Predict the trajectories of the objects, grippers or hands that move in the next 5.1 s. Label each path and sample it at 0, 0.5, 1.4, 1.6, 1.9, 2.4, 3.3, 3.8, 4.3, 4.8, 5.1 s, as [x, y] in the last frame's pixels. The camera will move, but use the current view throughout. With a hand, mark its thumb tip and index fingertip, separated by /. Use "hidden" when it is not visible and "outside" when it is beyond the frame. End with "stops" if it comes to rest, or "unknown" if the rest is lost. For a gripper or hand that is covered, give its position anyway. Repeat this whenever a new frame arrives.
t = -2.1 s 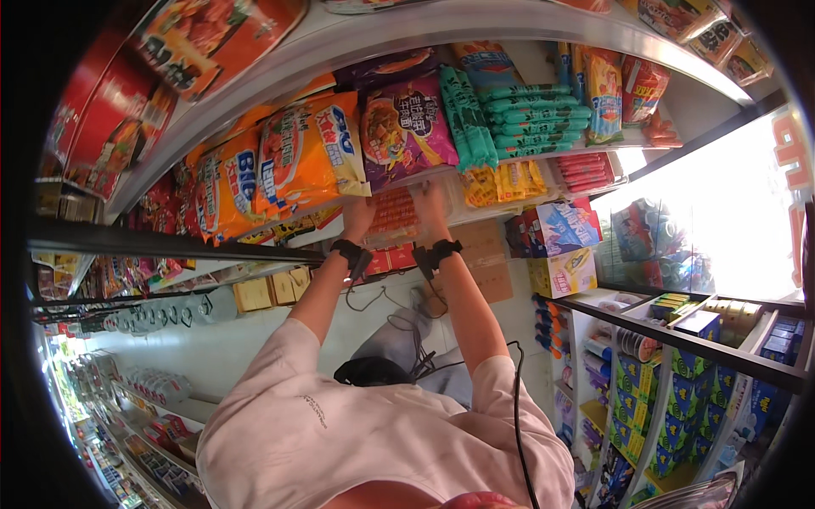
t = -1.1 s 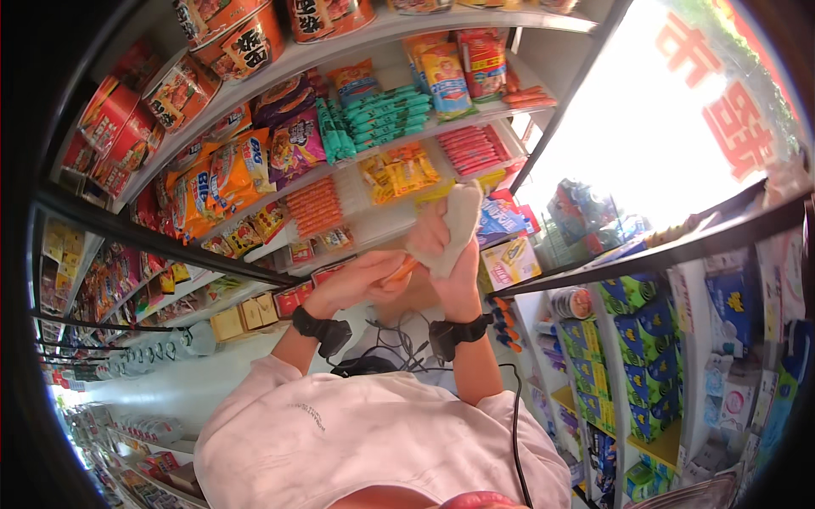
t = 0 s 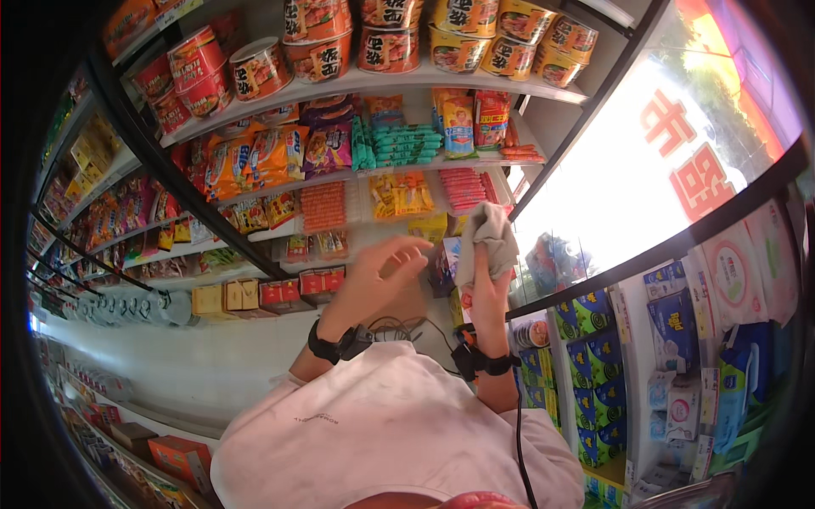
light grey cleaning cloth: [488, 239] [471, 225] [432, 228] [366, 243] [356, 243] [381, 241] [548, 193] [538, 192] [545, 162] [517, 150] [527, 154]
orange wrapped sausage stick: [472, 263] [460, 235] [420, 216] [342, 230] [317, 223] [369, 217] [515, 165] [525, 160] [532, 139] hidden hidden
left hand: [422, 263]/[427, 255] [432, 277]/[431, 256] [396, 271]/[393, 242] [344, 235]/[346, 216] [298, 206]/[308, 203] [370, 216]/[374, 207] [499, 144]/[501, 143] [526, 140]/[529, 138] [525, 160]/[524, 150] [497, 158]/[499, 156] [462, 141]/[464, 142]
right hand: [479, 245]/[483, 229] [488, 229]/[482, 211] [410, 225]/[417, 205] [353, 245]/[358, 220] [342, 243]/[341, 232] [366, 235]/[369, 218] [548, 184]/[543, 183] [526, 184]/[527, 185] [538, 150]/[536, 155] [511, 147]/[520, 145] [516, 149]/[523, 150]

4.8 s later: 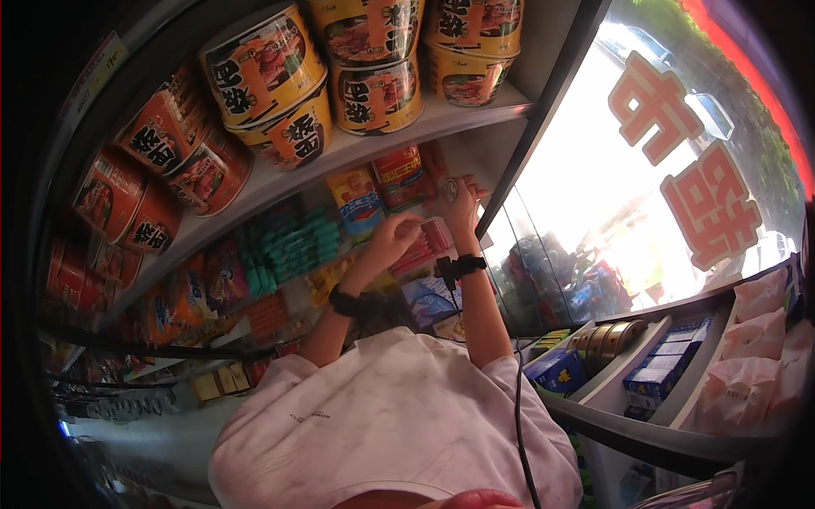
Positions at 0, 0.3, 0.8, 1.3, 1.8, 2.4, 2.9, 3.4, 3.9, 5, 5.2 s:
light grey cleaning cloth: [451, 191] [464, 192] [384, 266] [328, 383] [374, 433] [384, 461] [349, 414] [294, 322] [277, 296] [399, 468] [424, 486]
orange wrapped sausage stick: hidden hidden hidden hidden hidden hidden hidden hidden hidden [355, 476] [374, 498]
left hand: [418, 228]/[421, 221] [360, 229]/[366, 225] [293, 317]/[300, 303] [308, 377]/[307, 363] [355, 437]/[358, 417] [374, 478]/[370, 452] [294, 417]/[302, 408] [257, 320]/[260, 320] [259, 305]/[256, 297] [350, 483]/[343, 465] outside/[343, 494]
right hand: [441, 190]/[454, 181] [448, 191]/[460, 185] [391, 263]/[399, 244] [353, 370]/[347, 361] [394, 429]/[390, 416] [401, 459]/[395, 441] [359, 415]/[356, 404] [297, 319]/[302, 321] [274, 301]/[279, 288] [394, 466]/[392, 453] [430, 507]/[447, 480]

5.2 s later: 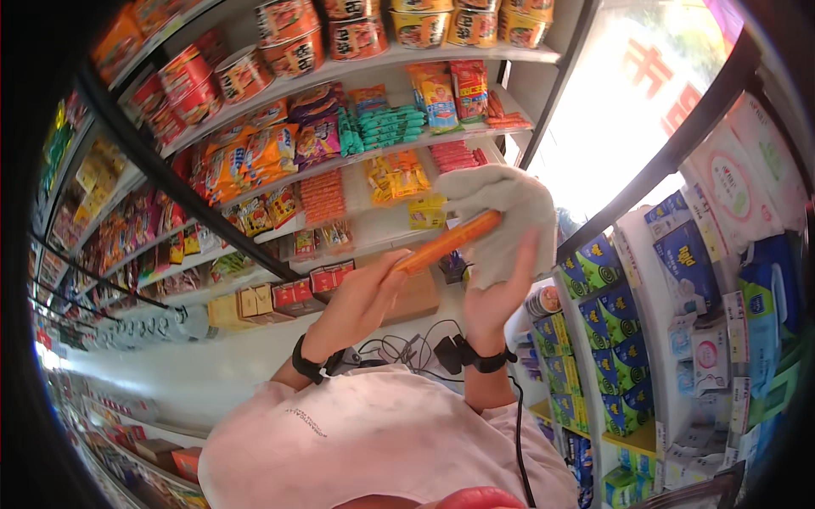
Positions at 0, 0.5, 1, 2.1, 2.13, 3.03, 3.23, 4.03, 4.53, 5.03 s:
light grey cleaning cloth: [502, 214] [393, 227] [313, 212] [391, 320] [402, 324] [490, 241] [506, 219] [376, 232] [433, 183] [510, 150]
orange wrapped sausage stick: [448, 242] [343, 264] [284, 223] [360, 264] [367, 266] [513, 245] [460, 238] [355, 188] [417, 131] [486, 122]
left hand: [400, 279]/[410, 255] [346, 285]/[365, 295] [301, 286]/[303, 275] [354, 237]/[375, 235] [357, 238]/[381, 236] [470, 279]/[458, 244] [444, 258]/[438, 237] [369, 199]/[374, 198] [402, 134]/[404, 134] [466, 132]/[465, 130]
right hand: [506, 244]/[520, 216] [401, 223]/[389, 209] [319, 210]/[330, 185] [399, 297]/[388, 294] [410, 297]/[393, 297] [525, 241]/[502, 227] [532, 217]/[514, 204] [368, 225]/[372, 208] [431, 172]/[432, 176] [513, 141]/[507, 144]

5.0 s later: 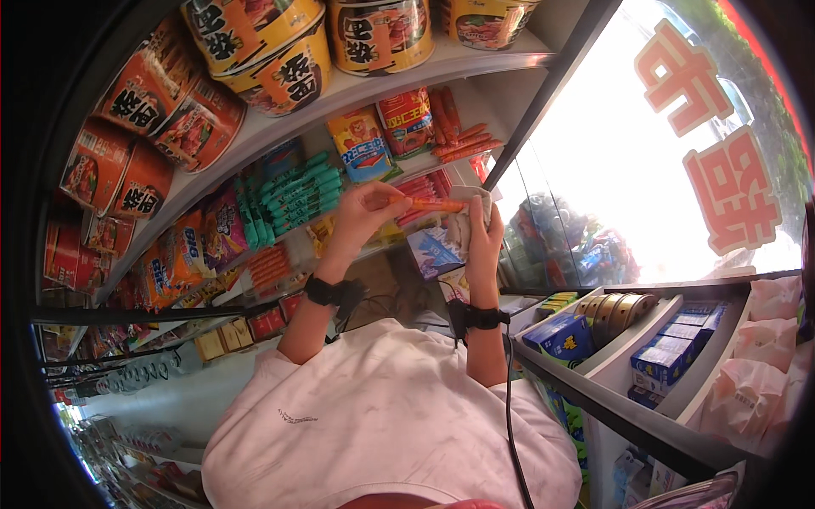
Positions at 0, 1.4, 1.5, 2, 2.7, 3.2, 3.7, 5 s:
light grey cleaning cloth: [469, 214] [453, 178] [454, 177] [407, 178] [361, 267] [352, 310] [316, 311] [304, 292]
orange wrapped sausage stick: [425, 204] [400, 171] [402, 171] [391, 182] stops
left hand: [401, 201]/[401, 193] [376, 187]/[372, 183] [378, 188]/[374, 183] [365, 233]/[363, 233] [277, 320]/[284, 319] [237, 312]/[249, 310] [260, 288]/[266, 292] [277, 311]/[278, 313]
right hand: [472, 203]/[465, 201] [466, 167]/[467, 165] [464, 167]/[466, 164] [414, 187]/[421, 165] [369, 260]/[370, 248] [363, 307]/[362, 297] [319, 298]/[319, 297] [314, 281]/[302, 277]

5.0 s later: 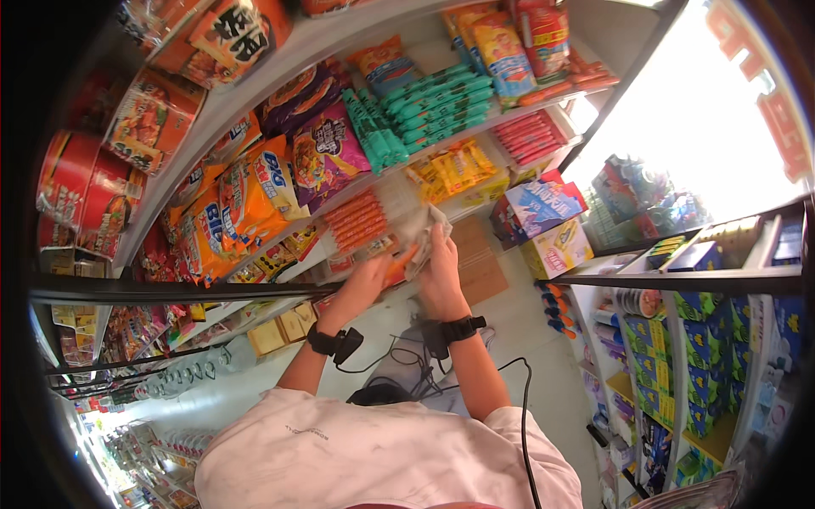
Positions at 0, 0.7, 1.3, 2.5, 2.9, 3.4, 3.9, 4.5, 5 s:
light grey cleaning cloth: [427, 238] [668, 328] [385, 384] [545, 406] [623, 346] [632, 310] [519, 328] [531, 253] [637, 136]
orange wrapped sausage stick: [401, 262] [580, 378] [413, 364] [530, 371] [626, 365] [634, 317] [461, 306] [517, 228] [618, 185]
left hand: [390, 264]/[387, 270] [558, 399]/[554, 371] [410, 409]/[407, 387] [521, 365]/[534, 340] [614, 394]/[611, 340] [582, 365]/[577, 309] [407, 305]/[405, 280] [512, 234]/[505, 211] [610, 219]/[602, 196]
right hand: [442, 221]/[423, 219] [700, 319]/[675, 313] [404, 395]/[388, 343] [545, 407]/[535, 395] [634, 348]/[619, 333] [647, 316]/[647, 278] [522, 299]/[497, 289] [514, 251]/[519, 236] [654, 128]/[635, 117]

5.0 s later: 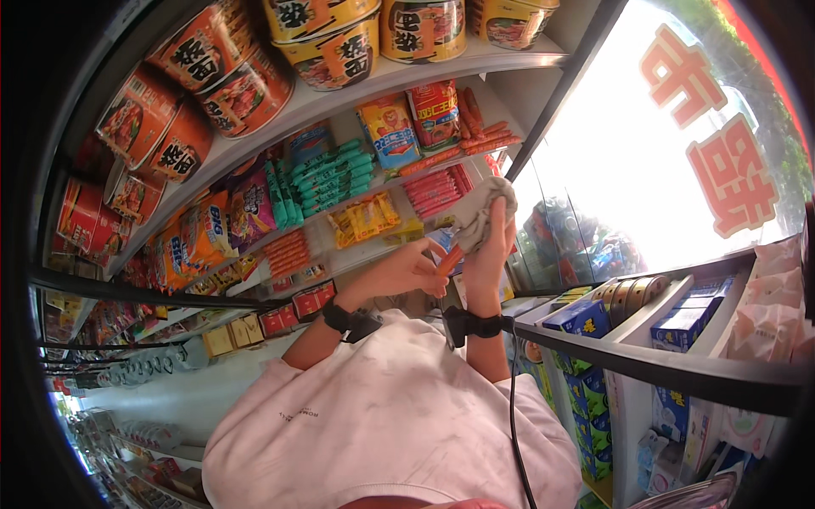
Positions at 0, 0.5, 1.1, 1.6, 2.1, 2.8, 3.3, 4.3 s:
light grey cleaning cloth: [483, 210] [486, 198] [515, 125] [494, 111] [481, 137] [452, 193] [398, 300] [407, 362]
orange wrapped sausage stick: [456, 255] [488, 166] [504, 109] hidden hidden hidden hidden hidden
left hand: [445, 283]/[448, 261] [471, 211]/[464, 211] [451, 205]/[444, 207] [379, 217]/[380, 218] [332, 238]/[337, 239] [293, 294]/[303, 292] [306, 340]/[311, 338] [293, 252]/[281, 245]
right hand: [501, 202]/[488, 191] [488, 189]/[487, 181] [504, 116]/[501, 124] [488, 115]/[492, 110] [490, 114]/[488, 109] [478, 183]/[462, 171] [416, 292]/[409, 279] [424, 365]/[422, 354]

